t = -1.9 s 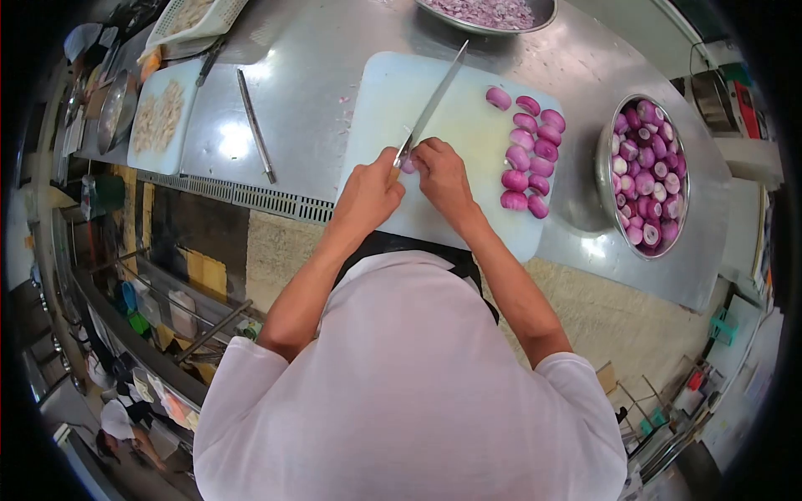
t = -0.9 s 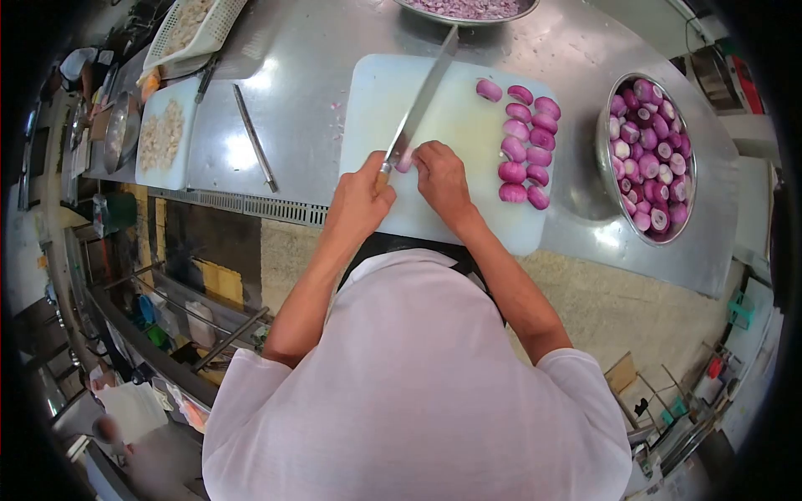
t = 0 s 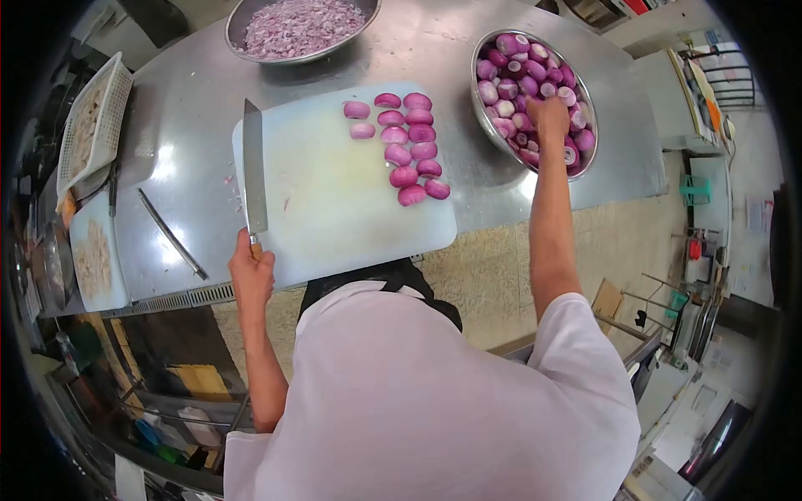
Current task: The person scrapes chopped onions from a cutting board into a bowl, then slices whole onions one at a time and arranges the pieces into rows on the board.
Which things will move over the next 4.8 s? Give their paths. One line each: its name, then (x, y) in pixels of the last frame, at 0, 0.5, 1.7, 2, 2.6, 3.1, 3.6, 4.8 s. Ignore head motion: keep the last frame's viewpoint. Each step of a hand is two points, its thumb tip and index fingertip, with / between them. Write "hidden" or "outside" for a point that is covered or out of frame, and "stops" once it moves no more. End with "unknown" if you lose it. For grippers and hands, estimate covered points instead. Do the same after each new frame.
cleaver with wooden handle: (254, 175) (253, 176) (278, 175) (273, 177) (292, 160) (299, 164) (304, 156) (265, 183)
red onion half: hidden (469, 93) (305, 206) (302, 216) (302, 219) (304, 219) (306, 216) (361, 147)
red onion half: hidden hidden hidden (276, 189) (276, 189) (276, 189) (276, 189) (294, 223)
left hand: (266, 252)/(259, 227) (265, 252)/(253, 227) (279, 255)/(269, 239) (279, 263)/(268, 246) (293, 238)/(282, 219) (299, 254)/(290, 232) (298, 238)/(290, 216) (272, 264)/(263, 244)
right hand: (532, 95)/(545, 95) (443, 104)/(461, 75) (304, 213)/(293, 195) (308, 213)/(294, 204) (308, 209)/(302, 208) (313, 209)/(307, 209) (316, 210)/(311, 208) (301, 222)/(291, 212)

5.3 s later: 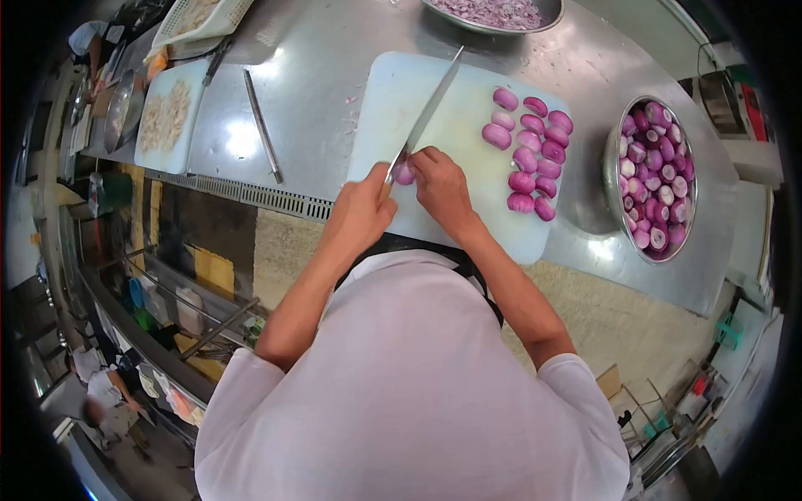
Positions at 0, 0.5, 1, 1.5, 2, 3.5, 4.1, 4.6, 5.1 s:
cleaver with wooden handle: (424, 116) (432, 121) (436, 123) (403, 108) (386, 103) (420, 145) (404, 121) (421, 116) (427, 115)
red onion half: (403, 173) (407, 172) (407, 171) (408, 168) (498, 156) stops
small red onion half: hidden hidden hidden hidden hidden (426, 149) (405, 168) stops
left hand: (389, 195)/(387, 169) (396, 198)/(394, 175) (398, 202)/(396, 178) (377, 192)/(373, 164) (364, 181)/(364, 162) (372, 232)/(374, 205) (372, 200)/(370, 176) (390, 201)/(390, 173) (396, 192)/(396, 166)
right hand: (423, 168)/(415, 162) (424, 172)/(419, 168) (426, 169)/(423, 169) (411, 167)/(415, 158) (524, 159)/(525, 143) (435, 143)/(431, 139) (413, 170)/(406, 159) (419, 166)/(414, 163) (421, 166)/(419, 166)

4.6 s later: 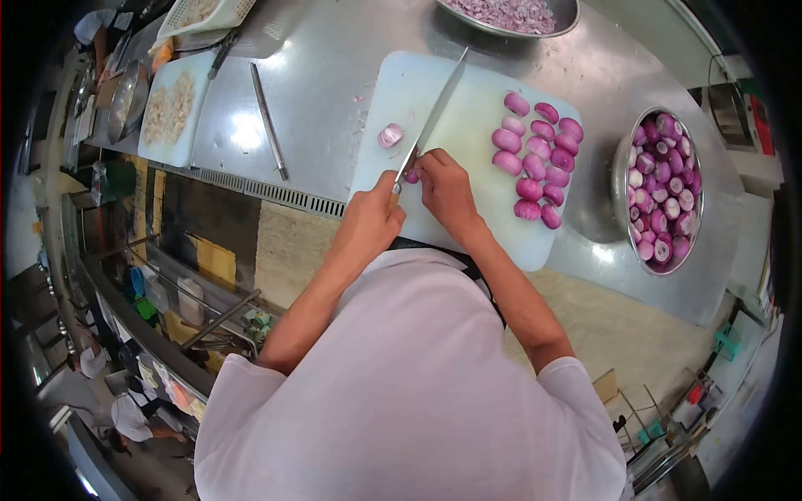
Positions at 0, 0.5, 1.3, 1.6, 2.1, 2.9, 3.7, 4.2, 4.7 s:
cleaver with wooden handle: (431, 119) (437, 119) (359, 106) (362, 104) (397, 118) (433, 111) (425, 106) (403, 105) (401, 106)
small red onion half: (412, 173) (414, 173) (473, 177) (494, 179) stops
small red onion half: (390, 135) (390, 135) (390, 135) (390, 135) (408, 177) (416, 175) (415, 170) (505, 198) (503, 201)
left hand: (397, 205)/(398, 176) (404, 196)/(404, 170) (347, 183)/(350, 161) (352, 180)/(349, 162) (369, 202)/(368, 177) (405, 190)/(403, 166) (392, 190)/(392, 164) (377, 187)/(379, 160) (375, 185)/(375, 155)
right hand: (427, 169)/(422, 167) (430, 170)/(427, 170) (481, 186)/(472, 174) (405, 143)/(408, 127) (420, 176)/(411, 169) (429, 172)/(422, 167) (428, 170)/(423, 163) (507, 212)/(504, 200) (656, 236)/(672, 235)

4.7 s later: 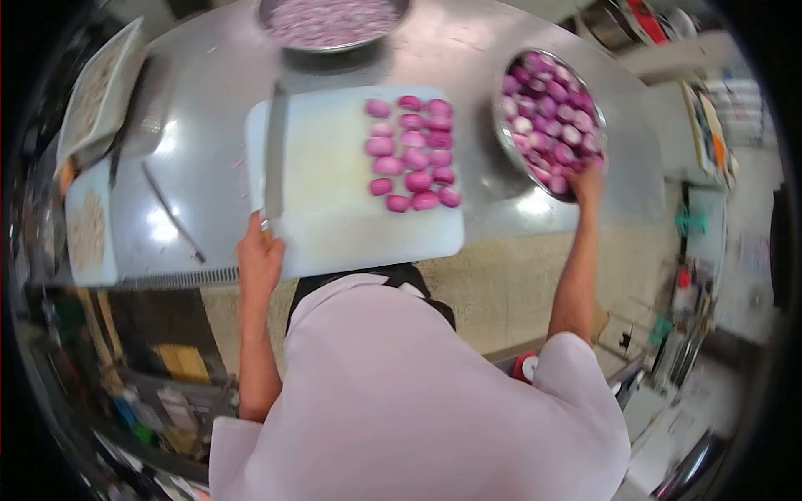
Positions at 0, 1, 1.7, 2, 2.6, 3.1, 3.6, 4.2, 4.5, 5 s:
cleaver with wooden handle: (273, 157) (297, 197) (286, 167) (297, 168) (301, 170) (312, 158) (313, 156) (315, 158) (292, 140) (256, 167)
dark purple onion half: hidden (314, 190) (301, 220) (302, 223) (304, 223) (306, 206) (309, 217) (305, 211) (305, 212) (379, 235)
left hand: (277, 238)/(267, 211) (286, 298)/(277, 263) (282, 252)/(274, 233) (293, 259)/(285, 235) (298, 263)/(290, 240) (304, 240)/(296, 218) (303, 236)/(295, 214) (310, 248)/(300, 225) (292, 240)/(284, 216) (267, 246)/(263, 226)
right hand: (565, 166)/(582, 159) (318, 175)/(315, 173) (304, 226)/(293, 203) (314, 215)/(304, 211) (315, 214)/(309, 214) (323, 202)/(317, 202) (322, 207)/(318, 208) (321, 208)/(317, 207) (321, 206)/(318, 204) (389, 243)/(377, 234)

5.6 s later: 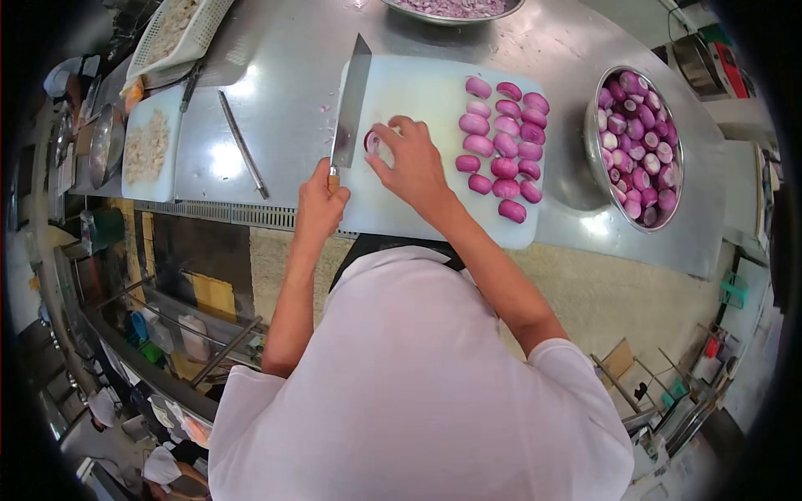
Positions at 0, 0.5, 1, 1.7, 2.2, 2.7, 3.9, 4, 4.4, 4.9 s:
cleaver with wooden handle: (350, 106) (372, 120) (394, 131) (410, 113) (414, 124) (416, 118) (416, 132) (417, 130) (371, 105) (389, 116)
dark purple onion half: (373, 142) (385, 162) (394, 177) (395, 178) (394, 177) (396, 179) (395, 172) (395, 173) (393, 178) (491, 203)
left hand: (343, 187)/(341, 169) (354, 205)/(350, 182) (366, 217)/(362, 193) (388, 194)/(384, 171) (387, 215)/(384, 190) (392, 197)/(386, 176) (387, 225)/(384, 202) (391, 218)/(387, 197) (362, 195)/(359, 168) (373, 196)/(372, 176)
right hand: (376, 153)/(379, 128) (398, 168)/(394, 148) (405, 176)/(398, 170) (408, 174)/(404, 173) (410, 178)/(405, 174) (413, 177)/(407, 174) (412, 174)/(411, 175) (412, 174)/(409, 175) (389, 182)/(394, 167) (498, 220)/(487, 199)

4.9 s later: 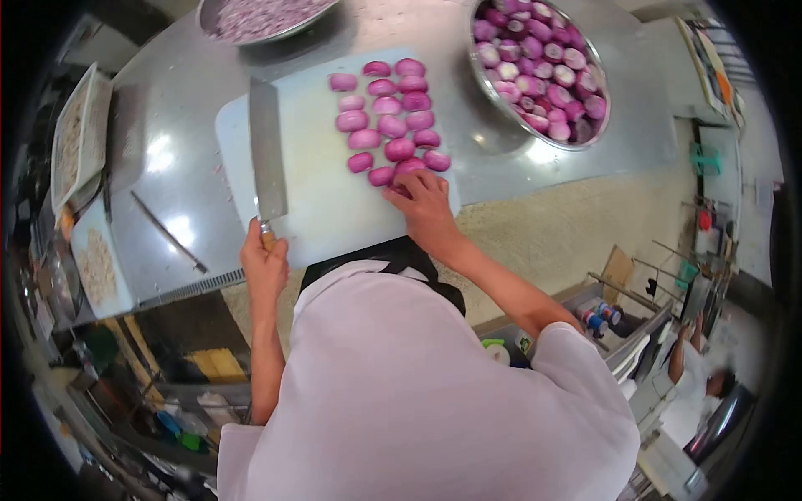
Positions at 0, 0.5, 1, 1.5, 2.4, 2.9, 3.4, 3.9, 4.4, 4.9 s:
cleaver with wooden handle: (266, 154) (265, 147) (255, 176) (266, 201) (258, 171) (267, 150) (280, 158) (278, 161) (267, 164) (283, 179)
light purple onion half: hidden hidden (287, 179) (275, 195) (275, 220) (279, 222) (282, 220) (283, 223) (283, 235) (282, 235)
left hand: (282, 236)/(275, 217) (277, 230)/(267, 207) (277, 260)/(269, 242) (271, 294)/(262, 272) (275, 257)/(262, 240) (280, 236)/(268, 213) (288, 246)/(278, 227) (286, 250)/(275, 228) (281, 255)/(268, 236) (295, 269)/(282, 246)
right hand: (411, 205)/(389, 191) (548, 122)/(566, 114) (302, 185)/(287, 155) (292, 181)/(288, 178) (296, 206)/(287, 204) (296, 203)/(288, 204) (299, 203)/(295, 205) (300, 200)/(295, 203) (309, 215)/(301, 214) (306, 221)/(298, 223)

